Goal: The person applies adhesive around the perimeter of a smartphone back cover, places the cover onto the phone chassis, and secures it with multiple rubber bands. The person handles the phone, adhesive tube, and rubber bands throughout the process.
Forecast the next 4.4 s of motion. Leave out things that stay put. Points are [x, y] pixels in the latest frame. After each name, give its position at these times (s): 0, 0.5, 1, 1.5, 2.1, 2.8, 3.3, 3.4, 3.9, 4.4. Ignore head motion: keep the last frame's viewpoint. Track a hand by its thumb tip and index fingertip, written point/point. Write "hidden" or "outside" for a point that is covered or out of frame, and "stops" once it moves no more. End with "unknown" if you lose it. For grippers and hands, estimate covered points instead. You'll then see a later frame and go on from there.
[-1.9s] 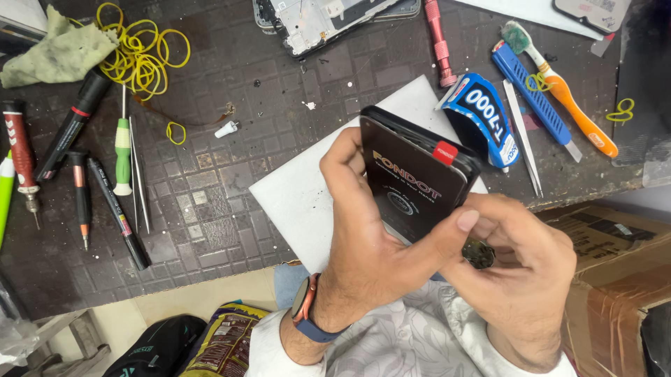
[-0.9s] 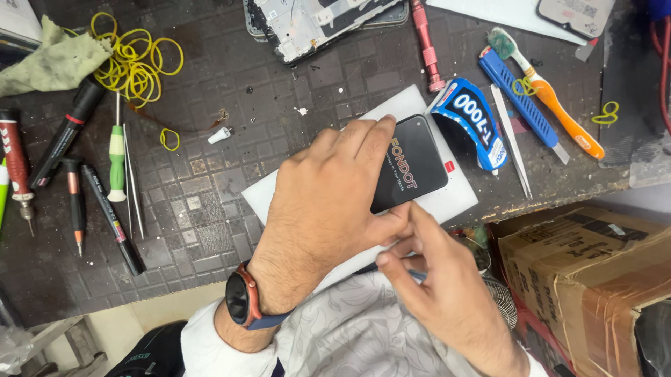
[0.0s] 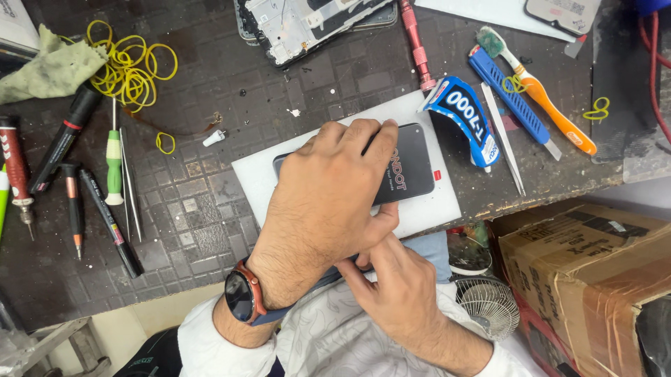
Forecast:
black FONDOT phone screen panel: [390, 168] [391, 174] [344, 184] [299, 201] [286, 208] [291, 213] [296, 217] [295, 217] [303, 221] [294, 213]
phone chassis with grey interior and black rim: [386, 163] [342, 162] stops
clear protective film with red tab: hidden hidden hidden [294, 195] [276, 204] [292, 211] [298, 213] [297, 209] [289, 183] hidden
left hand: [386, 212]/[386, 124] [392, 214]/[392, 128] [365, 226]/[350, 128] [337, 236]/[280, 131] [325, 242]/[274, 145] [326, 246]/[281, 148] [331, 248]/[282, 153] [333, 248]/[280, 149] [336, 246]/[285, 152] [331, 237]/[280, 153]
right hand: [339, 263]/[361, 251] [340, 262]/[365, 253] [347, 261]/[369, 249] [344, 261]/[357, 241] [465, 150]/[506, 112] [292, 200]/[340, 151] [293, 207]/[345, 159] [289, 206]/[344, 158] [296, 179]/[334, 143] [500, 134]/[548, 93]

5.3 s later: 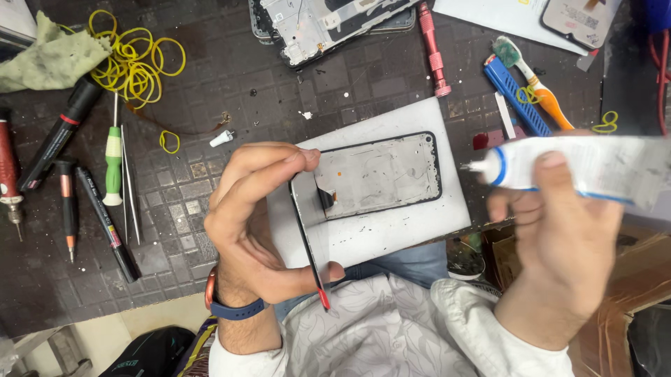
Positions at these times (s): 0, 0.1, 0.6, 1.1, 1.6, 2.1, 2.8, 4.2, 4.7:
black FONDOT phone screen panel: [311, 228] [309, 230] [307, 232] [311, 234] [312, 234] [309, 235] [305, 235] [295, 225] [300, 226]
blue and white T-7000 adhesive tube: [571, 170] [533, 168] [417, 198] [388, 209] [389, 212] [401, 210] [422, 207] [456, 204] [465, 202]
right hand: [552, 157]/[553, 135] [509, 158]/[493, 142] [408, 186]/[387, 178] [388, 205]/[361, 189] [393, 210]/[363, 191] [404, 206]/[375, 189] [414, 192]/[395, 185] [452, 199]/[426, 178] [457, 188]/[438, 178]

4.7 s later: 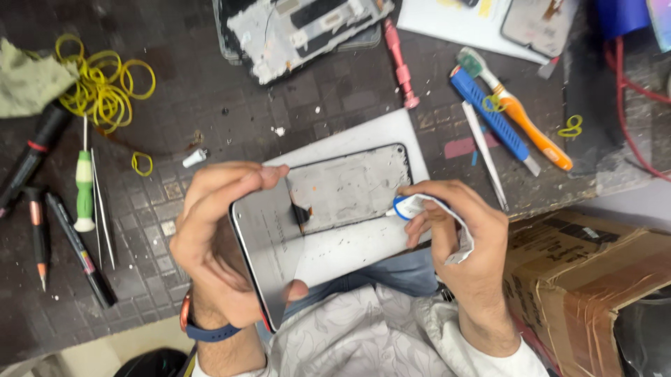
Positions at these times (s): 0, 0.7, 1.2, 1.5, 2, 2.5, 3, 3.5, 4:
blue and white T-7000 adhesive tube: [438, 212] [451, 214] [455, 211] [460, 210] [468, 209] [477, 209] [479, 209] [484, 206] [409, 203]
right hand: [429, 198]/[410, 190] [440, 204]/[421, 192] [452, 211]/[427, 188] [451, 204]/[432, 189] [459, 199]/[440, 186] [467, 193]/[446, 183] [470, 193]/[449, 183] [473, 190]/[453, 179] [384, 190]/[381, 170]

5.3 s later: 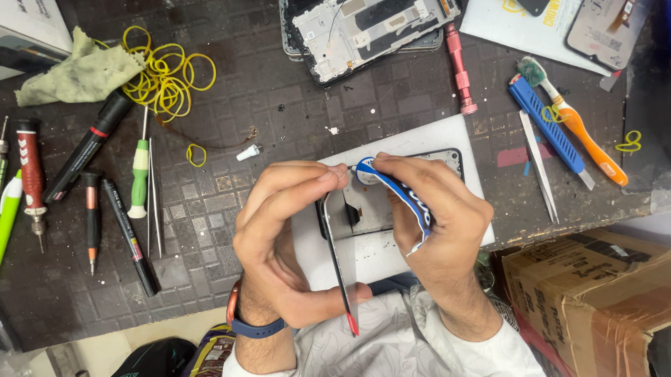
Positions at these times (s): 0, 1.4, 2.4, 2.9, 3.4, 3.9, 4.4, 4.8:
blue and white T-7000 adhesive tube: [404, 195] [437, 189] [458, 185] [471, 184] [484, 182] [494, 180] [502, 179] [502, 183]
right hand: [396, 190]/[383, 156] [430, 182]/[422, 152] [447, 170]/[445, 150] [455, 166]/[456, 149] [465, 161]/[469, 145] [472, 157]/[476, 150] [487, 156]/[484, 148] [487, 160]/[488, 145]

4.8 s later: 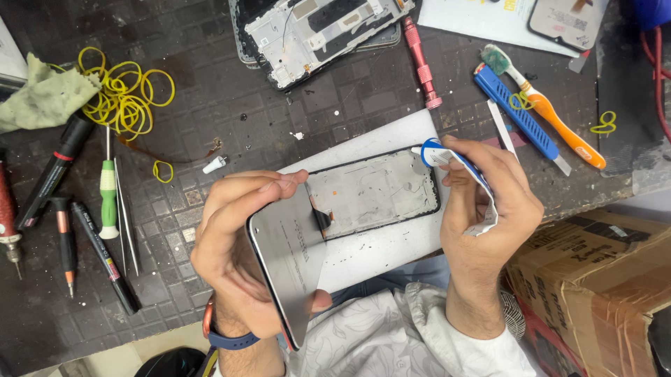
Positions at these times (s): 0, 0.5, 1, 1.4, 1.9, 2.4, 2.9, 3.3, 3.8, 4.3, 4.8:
blue and white T-7000 adhesive tube: [470, 174] [475, 174] [484, 175] [486, 173] [489, 173] [493, 176] [501, 179] [557, 209] [520, 224] [507, 214] [525, 224]
left hand: [337, 296]/[279, 185] [331, 296]/[277, 194] [333, 298]/[277, 191] [334, 299]/[276, 185] [336, 300]/[276, 183] [343, 297]/[279, 181] [341, 291]/[277, 182] [338, 292]/[273, 179] [341, 295]/[279, 185] [341, 294]/[281, 188] [337, 295]/[267, 171]
right hand: [453, 152]/[452, 136] [463, 156]/[461, 139] [470, 157]/[469, 140] [478, 159]/[474, 140] [486, 165]/[474, 148] [487, 160]/[473, 153] [492, 154]/[477, 156] [554, 177]/[547, 168] [526, 197]/[509, 192] [513, 187]/[494, 188] [518, 200]/[516, 191]

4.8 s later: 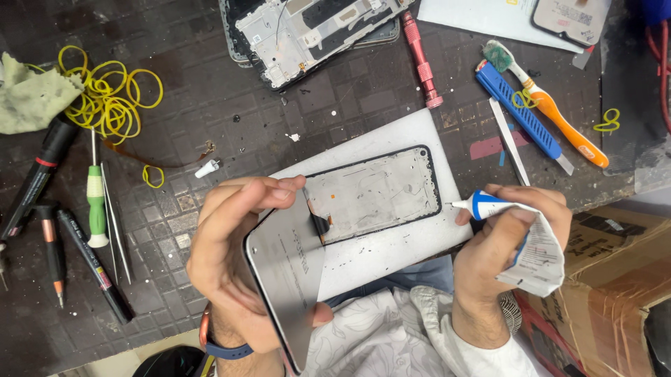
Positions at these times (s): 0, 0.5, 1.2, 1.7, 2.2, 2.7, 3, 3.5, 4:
black FONDOT phone screen panel: [286, 272] [308, 266] [397, 203] [405, 201] [395, 201] [385, 192] [380, 194] [386, 202] [379, 187]
phone chassis with grey interior and black rim: [363, 195] [363, 195] [363, 195] [363, 195] [371, 196] [368, 190] [364, 193] [371, 207] [368, 211]
blue and white T-7000 adhesive tube: [527, 230] [558, 242] [567, 246] [571, 237] [562, 229] [558, 230] [551, 230] [554, 229] [572, 232]
left hand: [337, 312]/[262, 183] [339, 290]/[305, 194] [390, 247]/[384, 162] [391, 245]/[390, 168] [395, 246]/[365, 161] [422, 210]/[349, 184] [414, 216]/[344, 192] [438, 213]/[350, 148] [367, 171]/[345, 126]
right hand: [521, 207]/[518, 196] [543, 216]/[539, 211] [564, 226]/[553, 215] [564, 212]/[562, 209] [555, 210]/[551, 202] [550, 209]/[542, 201] [544, 209]/[534, 206] [542, 208]/[535, 204] [556, 209]/[552, 203]

